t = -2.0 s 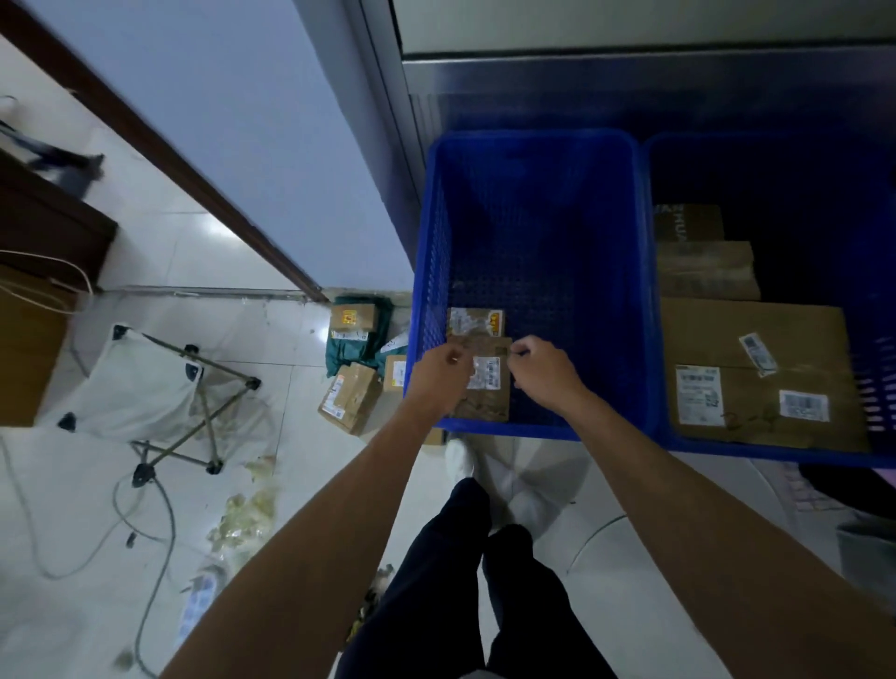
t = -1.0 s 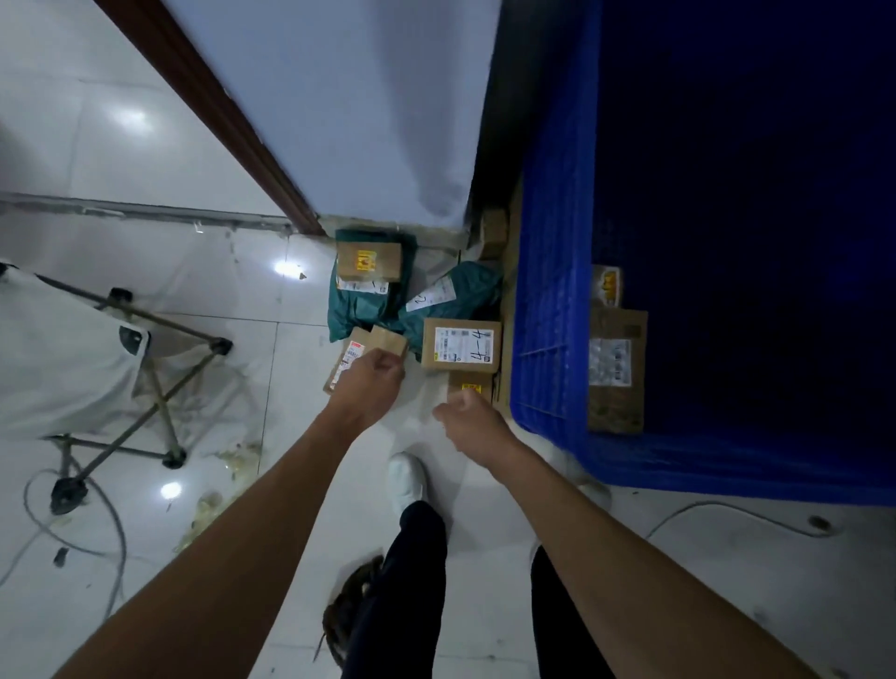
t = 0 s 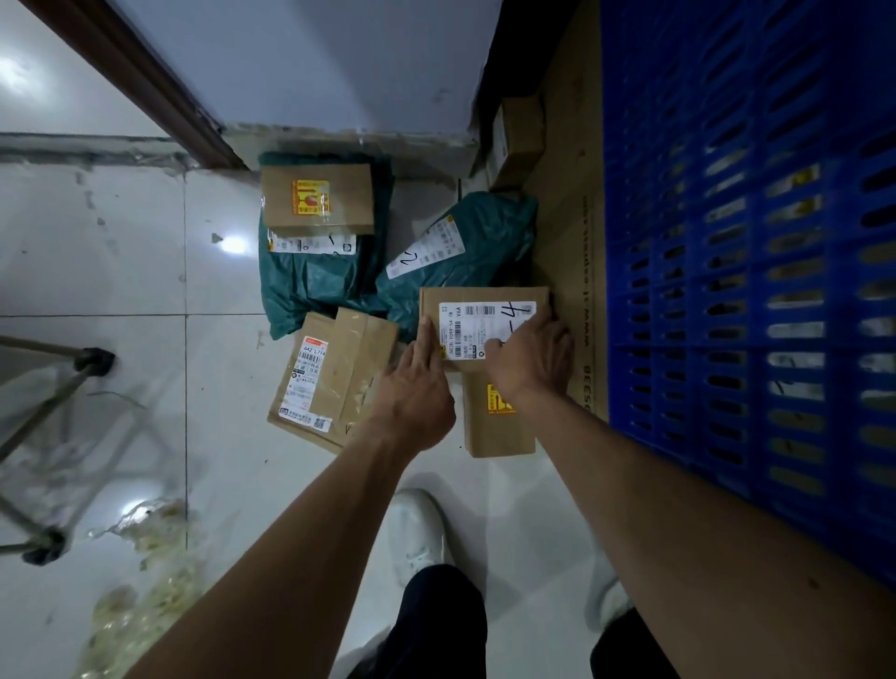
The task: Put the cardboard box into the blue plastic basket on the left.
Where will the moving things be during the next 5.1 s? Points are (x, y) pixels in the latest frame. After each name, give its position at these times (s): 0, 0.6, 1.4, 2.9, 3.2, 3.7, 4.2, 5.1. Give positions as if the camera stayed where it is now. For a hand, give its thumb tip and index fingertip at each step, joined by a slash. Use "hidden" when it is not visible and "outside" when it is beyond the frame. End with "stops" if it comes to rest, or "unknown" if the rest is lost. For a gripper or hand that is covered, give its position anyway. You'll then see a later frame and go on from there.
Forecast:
cardboard box with white label marked 4-4: (483, 328) (482, 334) hidden hidden outside outside outside outside
left hand: (447, 384)/(439, 321) (431, 355)/(415, 351) unknown
right hand: (492, 339)/(548, 305) (492, 356)/(566, 308) unknown

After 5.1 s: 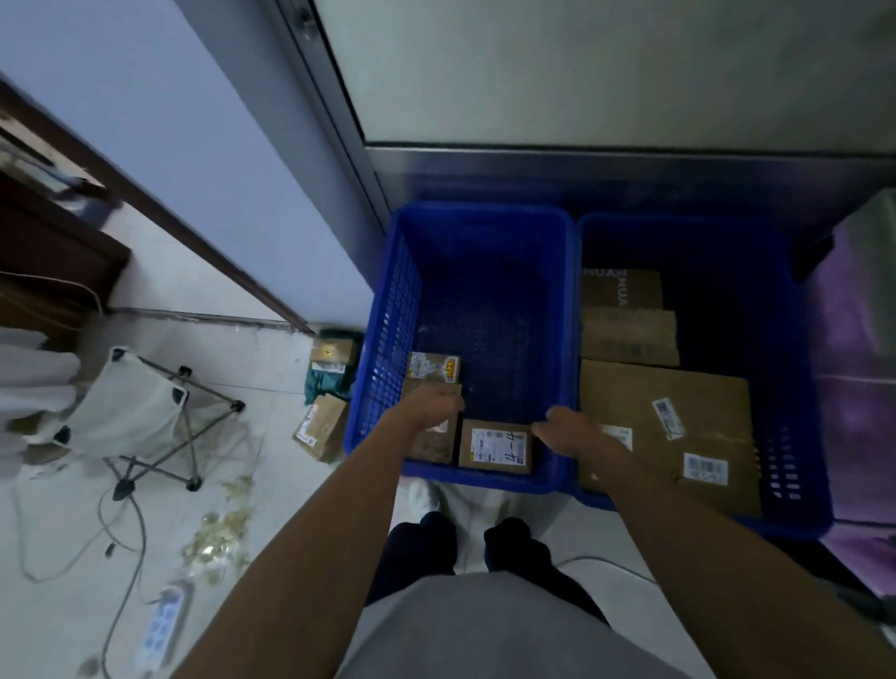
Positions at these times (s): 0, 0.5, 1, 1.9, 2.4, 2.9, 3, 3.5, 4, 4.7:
long cardboard box with yellow fragile stickers: (391, 450) (391, 450) (391, 450) (391, 450) (388, 444) (365, 447) (355, 444) (276, 412) (242, 340) (370, 291)
left hand: (464, 403)/(456, 404) (368, 375)/(368, 380) (224, 391)/(234, 392) (345, 452)/(349, 452) (365, 458)/(375, 456) (341, 461)/(349, 465) (332, 458)/(337, 463) (246, 414)/(243, 417) (190, 340)/(208, 348) (334, 303)/(336, 286)
right hand: (533, 423)/(548, 424) (462, 396)/(476, 409) (309, 416)/(308, 437) (375, 461)/(388, 463) (382, 457)/(399, 459) (367, 452)/(374, 451) (357, 447)/(370, 445) (285, 419)/(294, 418) (250, 356)/(272, 342) (380, 314)/(397, 287)

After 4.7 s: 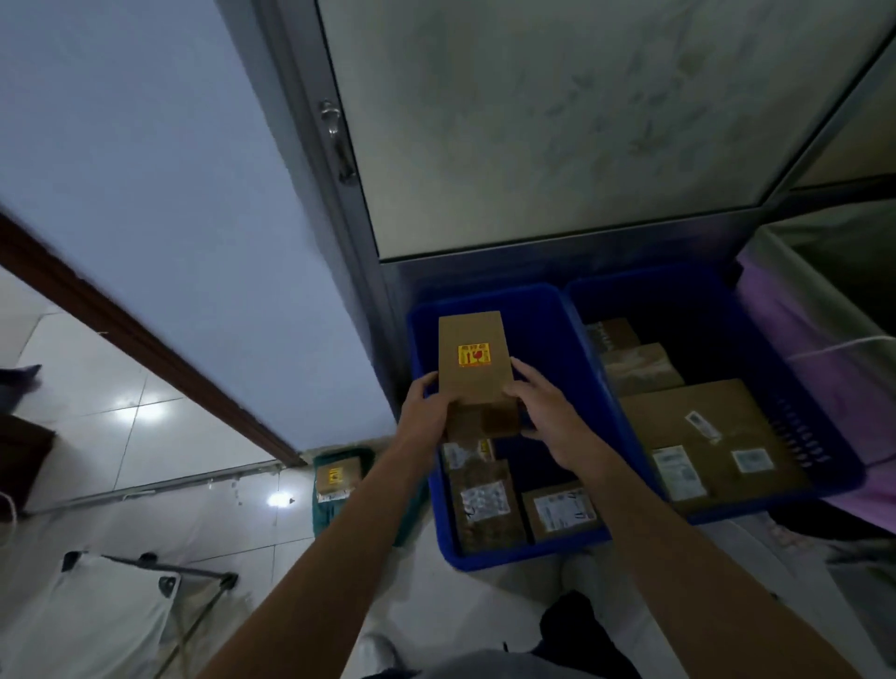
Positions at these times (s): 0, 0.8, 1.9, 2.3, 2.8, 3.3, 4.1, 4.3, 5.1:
long cardboard box with yellow fragile stickers: (476, 370) (562, 361) (556, 400) (537, 434) (544, 460) stops
left hand: (458, 385)/(444, 373) (528, 347)/(520, 377) (524, 401)/(520, 410) (508, 436)/(507, 446) (520, 464)/(512, 468) (523, 464)/(512, 444) (552, 454)/(538, 444) (560, 440)/(546, 441) (437, 434)/(432, 436)
right hand: (509, 382)/(509, 358) (598, 396)/(589, 335) (579, 382)/(590, 359) (555, 416)/(559, 399) (562, 441)/(563, 425) (557, 461)/(554, 444) (572, 457)/(576, 446) (589, 463)/(593, 452) (501, 436)/(510, 437)

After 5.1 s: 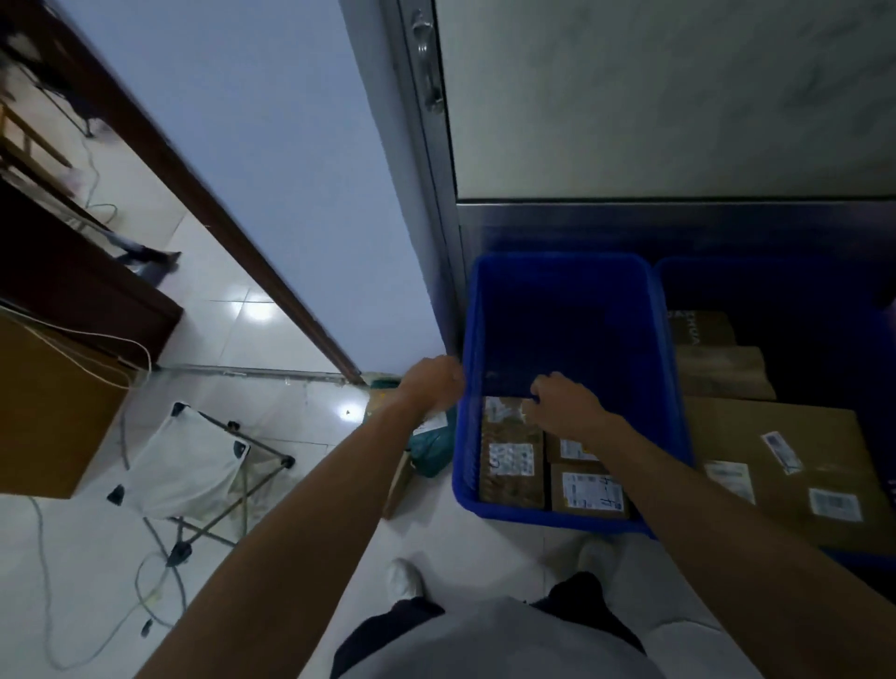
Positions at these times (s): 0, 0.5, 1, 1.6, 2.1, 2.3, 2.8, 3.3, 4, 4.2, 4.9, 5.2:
small narrow taped cardboard box marked 3-4: (399, 483) (399, 483) (399, 483) (399, 483) (392, 472) (390, 468) (382, 423) (399, 341) (472, 318) (477, 310) (543, 293) (568, 296)
left hand: (460, 379)/(457, 381) (350, 399)/(358, 406) (335, 428)/(340, 435) (351, 460)/(353, 455) (372, 478)/(379, 468) (372, 475)/(380, 468) (363, 429)/(377, 420) (382, 351)/(394, 340) (456, 315)/(461, 313) (464, 299)/(466, 301) (550, 285)/(553, 300) (572, 299)/(579, 303)
right hand: (525, 398)/(536, 402) (417, 454)/(427, 463) (394, 450)/(403, 452) (382, 467)/(398, 473) (390, 467)/(400, 474) (389, 457)/(397, 465) (382, 405)/(392, 415) (401, 327)/(411, 335) (490, 308)/(491, 311) (488, 303)/(497, 306) (573, 302)/(572, 309) (597, 310)/(571, 336)

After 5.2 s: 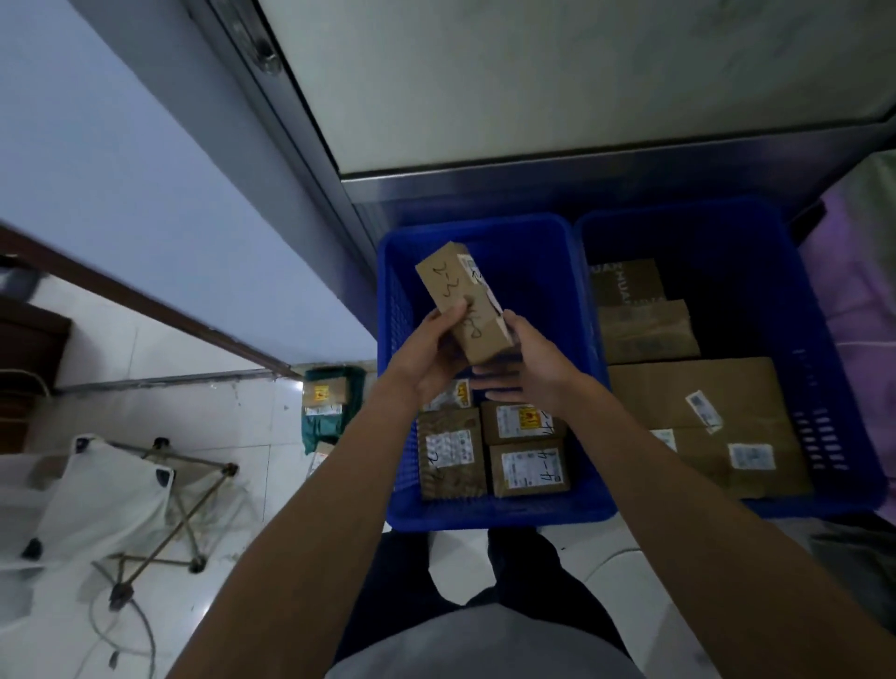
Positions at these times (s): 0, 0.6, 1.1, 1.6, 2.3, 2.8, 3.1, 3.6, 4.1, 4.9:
small narrow taped cardboard box marked 3-4: (466, 302) (465, 324) (453, 343) (450, 365) stops
flat cardboard box marked 3-3: (322, 456) (322, 456) (322, 456) (322, 456) (322, 456) (322, 456) (322, 456) (322, 456) (322, 456) (328, 477)
left hand: (468, 311)/(480, 309) (437, 320)/(435, 318) (431, 345)/(424, 319) (428, 370)/(424, 355) (422, 368)/(429, 352) (367, 379)/(373, 364) (332, 437)/(335, 424) (259, 507)/(261, 491) (272, 481)/(270, 475) (315, 487)/(311, 484)
right hand: (500, 316)/(478, 344) (491, 317)/(512, 310) (473, 338)/(481, 327) (460, 379)/(464, 372) (458, 357)/(468, 373) (432, 396)/(441, 426) (414, 399)/(423, 439) (340, 467)/(353, 507) (312, 492)/(319, 503) (326, 476)/(328, 479)

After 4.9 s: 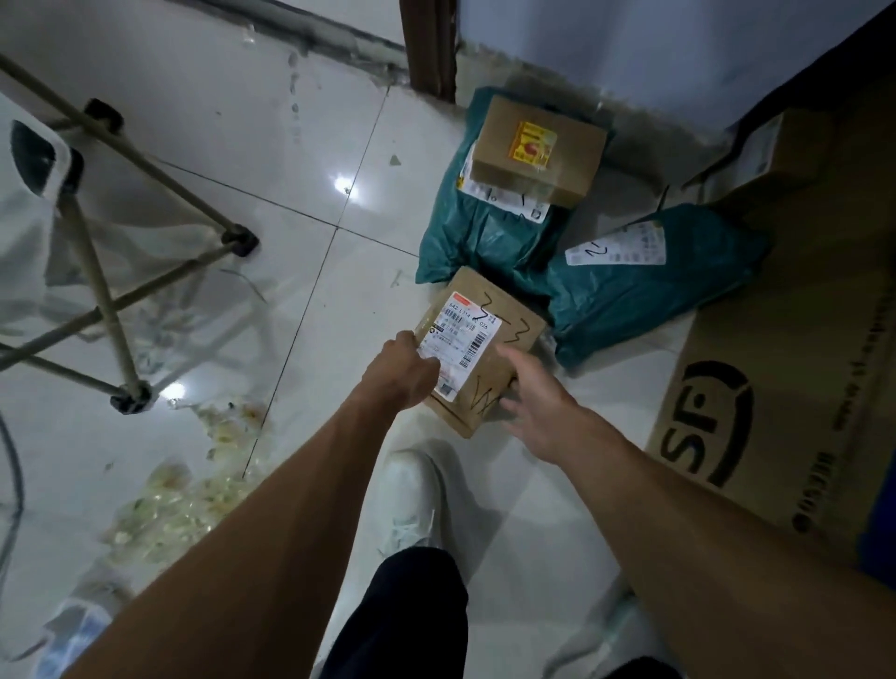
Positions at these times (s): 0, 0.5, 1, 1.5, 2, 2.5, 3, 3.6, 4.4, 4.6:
flat cardboard box marked 3-3: (469, 350) (552, 349) hidden hidden hidden hidden hidden hidden outside outside
left hand: (437, 360)/(419, 345) (477, 364)/(455, 324) unknown
right hand: (490, 354)/(484, 361) (641, 339)/(610, 368) unknown

